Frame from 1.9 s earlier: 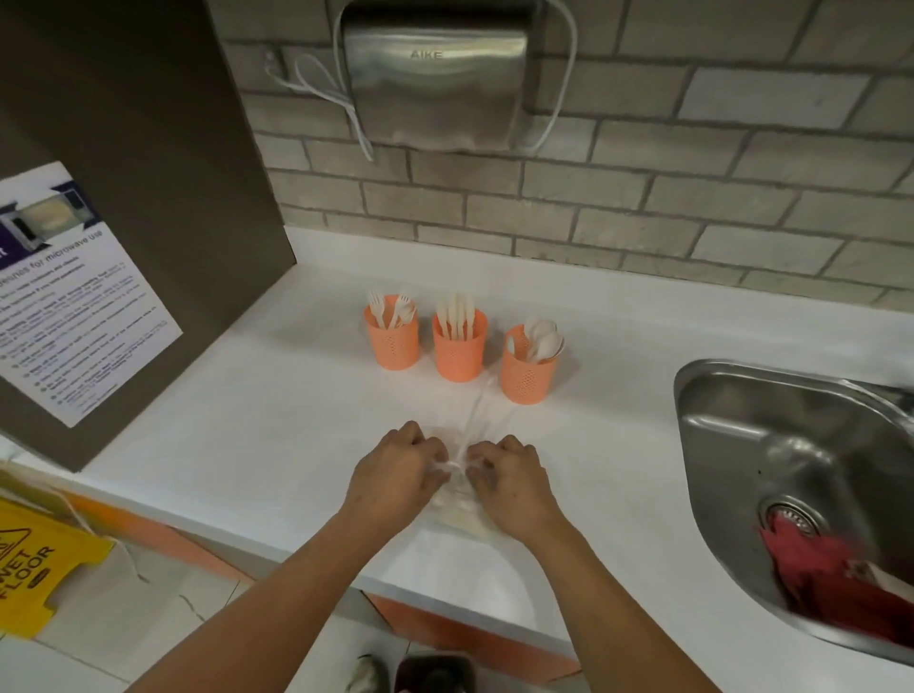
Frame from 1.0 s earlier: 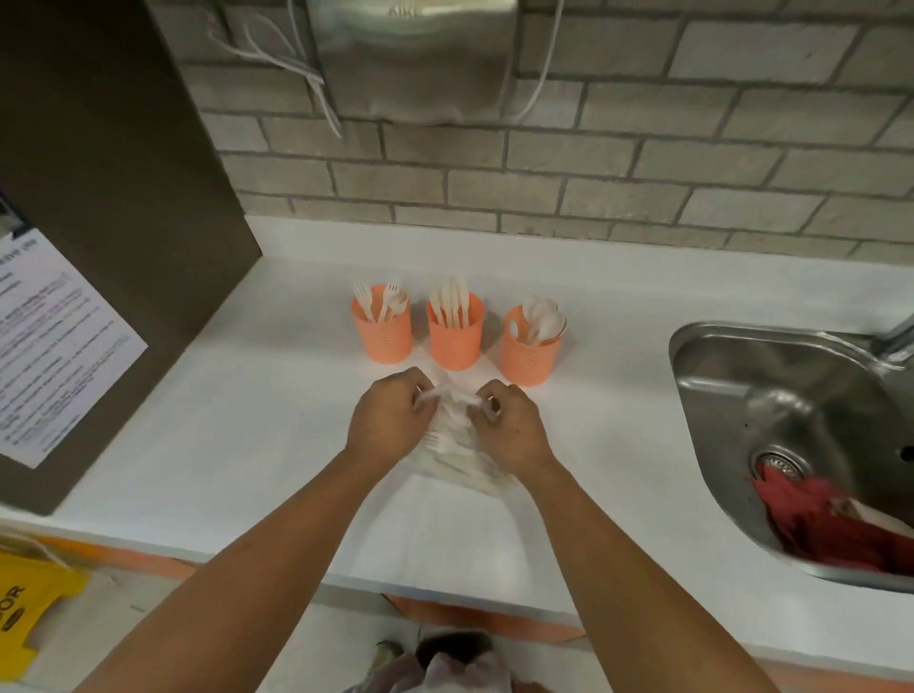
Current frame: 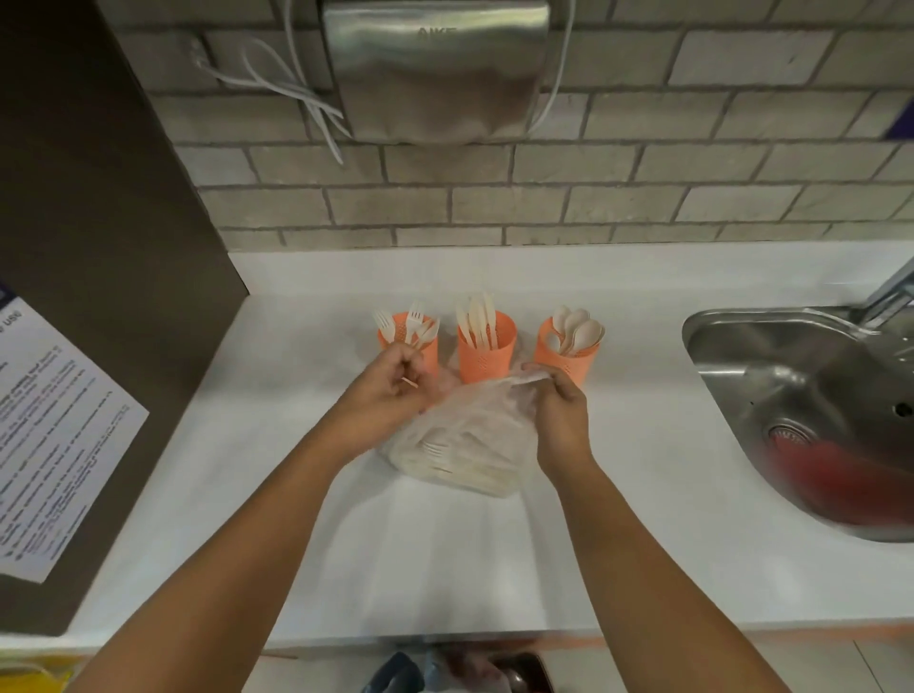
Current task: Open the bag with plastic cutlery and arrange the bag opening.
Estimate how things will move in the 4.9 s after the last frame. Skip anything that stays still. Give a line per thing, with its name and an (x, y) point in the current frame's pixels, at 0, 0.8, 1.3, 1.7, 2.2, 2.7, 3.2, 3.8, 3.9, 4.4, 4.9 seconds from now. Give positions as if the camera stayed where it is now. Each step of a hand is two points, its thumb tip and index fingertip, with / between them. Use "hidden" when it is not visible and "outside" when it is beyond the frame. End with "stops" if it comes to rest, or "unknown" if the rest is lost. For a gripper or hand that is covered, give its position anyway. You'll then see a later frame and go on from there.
clear plastic bag of cutlery: (466, 440) (483, 435) (488, 448) (481, 434) (481, 446) (482, 449) (483, 455) (479, 452) (480, 453) (481, 447) (484, 456)
left hand: (453, 389)/(424, 381) (390, 316)/(388, 341) (428, 378)/(409, 407) (385, 362)/(399, 374) (367, 379)/(378, 392) (444, 388)/(439, 385) (429, 399)/(430, 399) (433, 384)/(433, 398) (428, 386)/(431, 399) (411, 390)/(420, 393) (421, 410)/(407, 413)
right hand: (534, 379)/(520, 369) (605, 335)/(608, 362) (581, 391)/(582, 398) (554, 377)/(581, 368) (527, 380)/(542, 364) (551, 392)/(551, 390) (541, 418)/(560, 407) (530, 430)/(551, 399) (552, 427)/(546, 406) (552, 407)/(550, 391) (575, 422)/(577, 413)

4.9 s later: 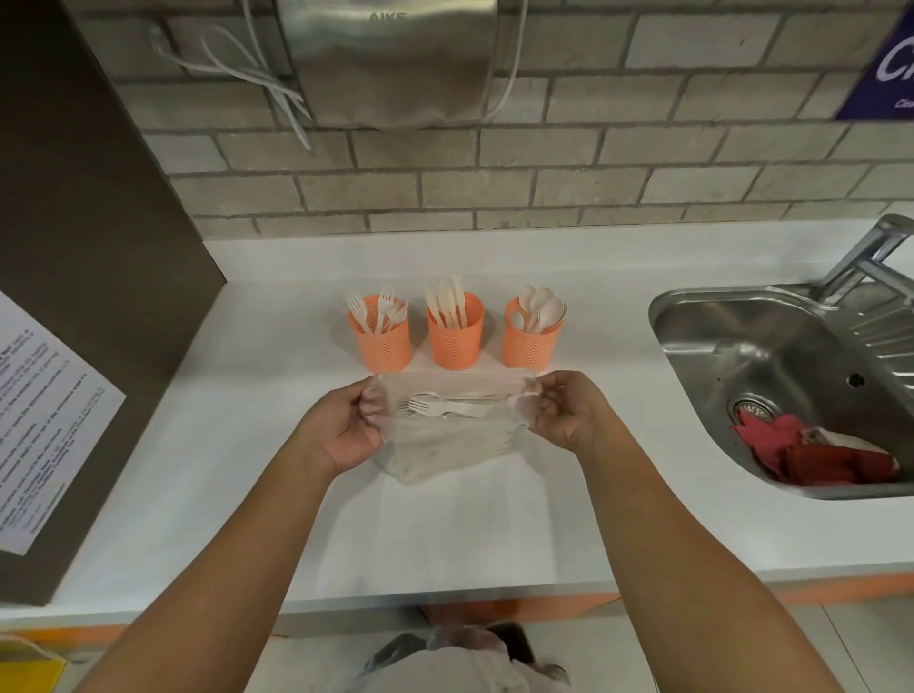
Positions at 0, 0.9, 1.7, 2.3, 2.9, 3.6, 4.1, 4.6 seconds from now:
clear plastic bag of cutlery: (447, 427) (449, 434) (452, 445) (451, 440) (458, 444) (451, 450) (459, 452) (447, 452)
left hand: (386, 385)/(372, 388) (384, 388)/(378, 395) (416, 409)/(431, 417) (377, 414)/(388, 420) (388, 437)/(395, 417) (402, 410)/(405, 419) (408, 409)/(421, 414) (414, 412)/(394, 388)
right hand: (535, 395)/(536, 385) (526, 390)/(515, 392) (517, 416)/(514, 410) (532, 419)/(531, 416) (543, 434)/(547, 430) (507, 419)/(507, 404) (525, 400)/(527, 410) (486, 431)/(477, 406)

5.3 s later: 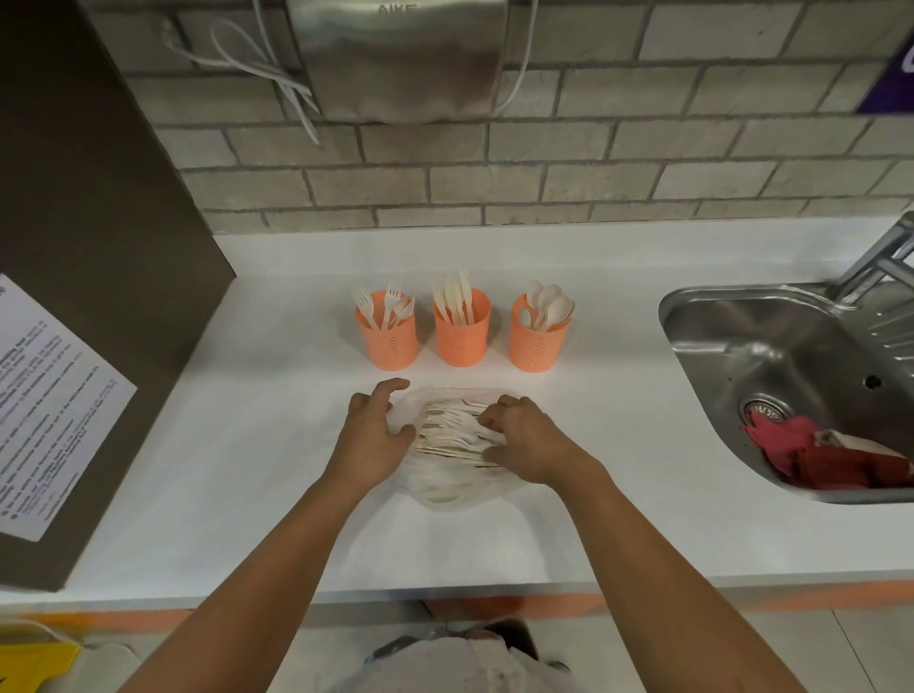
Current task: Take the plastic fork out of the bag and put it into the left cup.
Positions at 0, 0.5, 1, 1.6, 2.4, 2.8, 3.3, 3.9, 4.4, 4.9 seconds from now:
bunch of white plastic forks: hidden (470, 419) (482, 391) (471, 356) (492, 364) (491, 369) (456, 356) (390, 324) (354, 308) (354, 316)
left hand: (410, 425)/(406, 381) (412, 418)/(408, 376) (407, 390)/(399, 361) (450, 354)/(457, 344) (498, 359)/(503, 363) (489, 364)/(499, 365) (456, 353)/(457, 349) (392, 320)/(394, 315) (362, 295)/(366, 291) (363, 304)/(364, 304)
right hand: (485, 452)/(482, 420) (490, 428)/(494, 423) (495, 399)/(497, 405) (477, 364)/(468, 365) (509, 373)/(494, 371) (503, 373)/(496, 370) (467, 359)/(465, 355) (395, 329)/(398, 332) (391, 258)/(408, 270) (376, 290)/(383, 285)

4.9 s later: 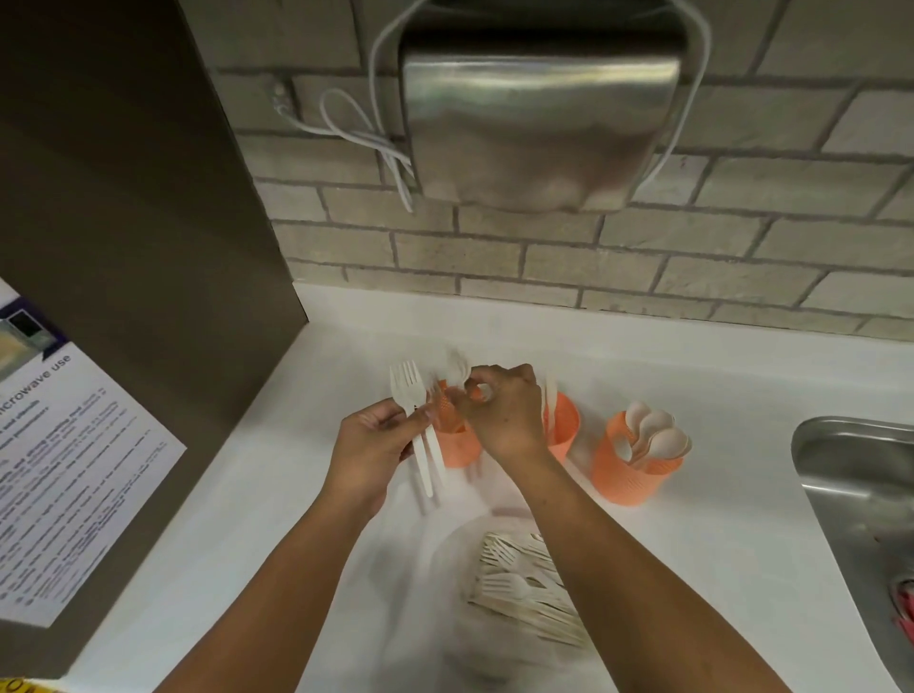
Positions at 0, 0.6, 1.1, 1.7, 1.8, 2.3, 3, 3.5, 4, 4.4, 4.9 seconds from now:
bunch of white plastic forks: (418, 421) (437, 424) (450, 424) (454, 371) (452, 372) (455, 399) stops
bunch of white plastic forks: hidden hidden hidden hidden hidden hidden hidden hidden (548, 555) (545, 555) (582, 544)
left hand: (431, 411)/(432, 407) (450, 417)/(440, 422) (447, 414)/(469, 412) (436, 352)/(438, 350) (430, 347)/(427, 347) (431, 387)/(429, 377) (461, 437)/(466, 416) (503, 557)/(510, 546) (480, 583)/(494, 578) (525, 576)/(530, 573) (525, 551)/(518, 578)
right hand: (449, 390)/(457, 383) (458, 383)/(453, 370) (461, 389)/(449, 386) (479, 344)/(464, 320) (485, 339)/(473, 320) (483, 385)/(471, 371) (511, 449)/(493, 451) (561, 605)/(557, 595) (572, 586)/(567, 584) (564, 585)/(549, 579) (582, 573)/(581, 582)

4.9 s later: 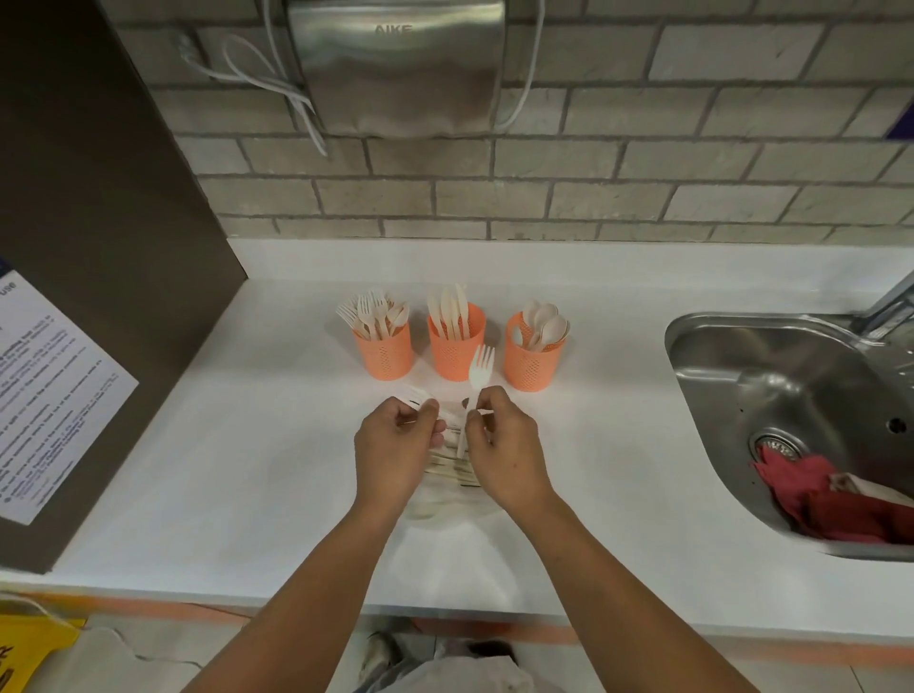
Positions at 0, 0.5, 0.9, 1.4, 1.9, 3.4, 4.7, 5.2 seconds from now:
bunch of white plastic forks: (474, 391) (452, 392) (441, 392) (391, 383) (386, 384) (399, 405) (414, 403) (408, 387)
white plastic fork: hidden hidden hidden hidden hidden hidden (464, 385) (434, 364)
left hand: (430, 402)/(427, 424) (458, 387)/(436, 402) (449, 395)/(445, 411) (387, 371)/(392, 368) (382, 372)/(388, 367) (395, 392)/(402, 393) (412, 391)/(418, 388) (410, 379)/(413, 367)
right hand: (475, 413)/(474, 418) (467, 417)/(455, 413) (465, 414)/(444, 419) (463, 454)/(451, 448) (472, 450)/(463, 440) (478, 444)/(466, 423) (471, 393)/(456, 388) (428, 382)/(417, 372)

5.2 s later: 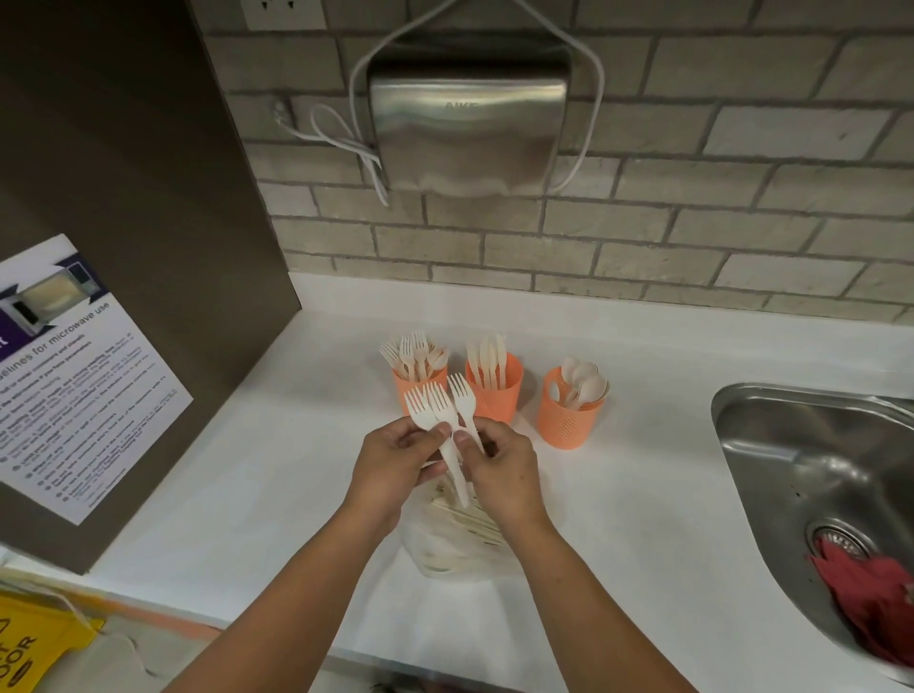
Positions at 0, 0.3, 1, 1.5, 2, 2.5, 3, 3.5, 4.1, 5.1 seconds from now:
bunch of white plastic forks: (441, 436) (425, 426) (402, 329) (406, 325) (417, 345) (415, 353) stops
white plastic fork: (468, 414) (448, 409) (444, 332) (431, 345) (436, 348) (430, 356) stops
left hand: (444, 427)/(448, 415) (428, 419)/(437, 406) (400, 317)/(399, 326) (406, 320)/(393, 335) (417, 350)/(406, 344) (413, 352)/(417, 342) (434, 368)/(432, 355) (453, 462)/(458, 442) (449, 474)/(447, 417) (467, 441)/(457, 464)
right hand: (461, 431)/(451, 420) (452, 422)/(435, 425) (447, 313)/(446, 301) (440, 332)/(429, 331) (441, 345)/(435, 330) (458, 349)/(453, 330) (470, 427)/(468, 436) (495, 480)/(498, 459) (499, 475)/(494, 462) (511, 472)/(502, 460)

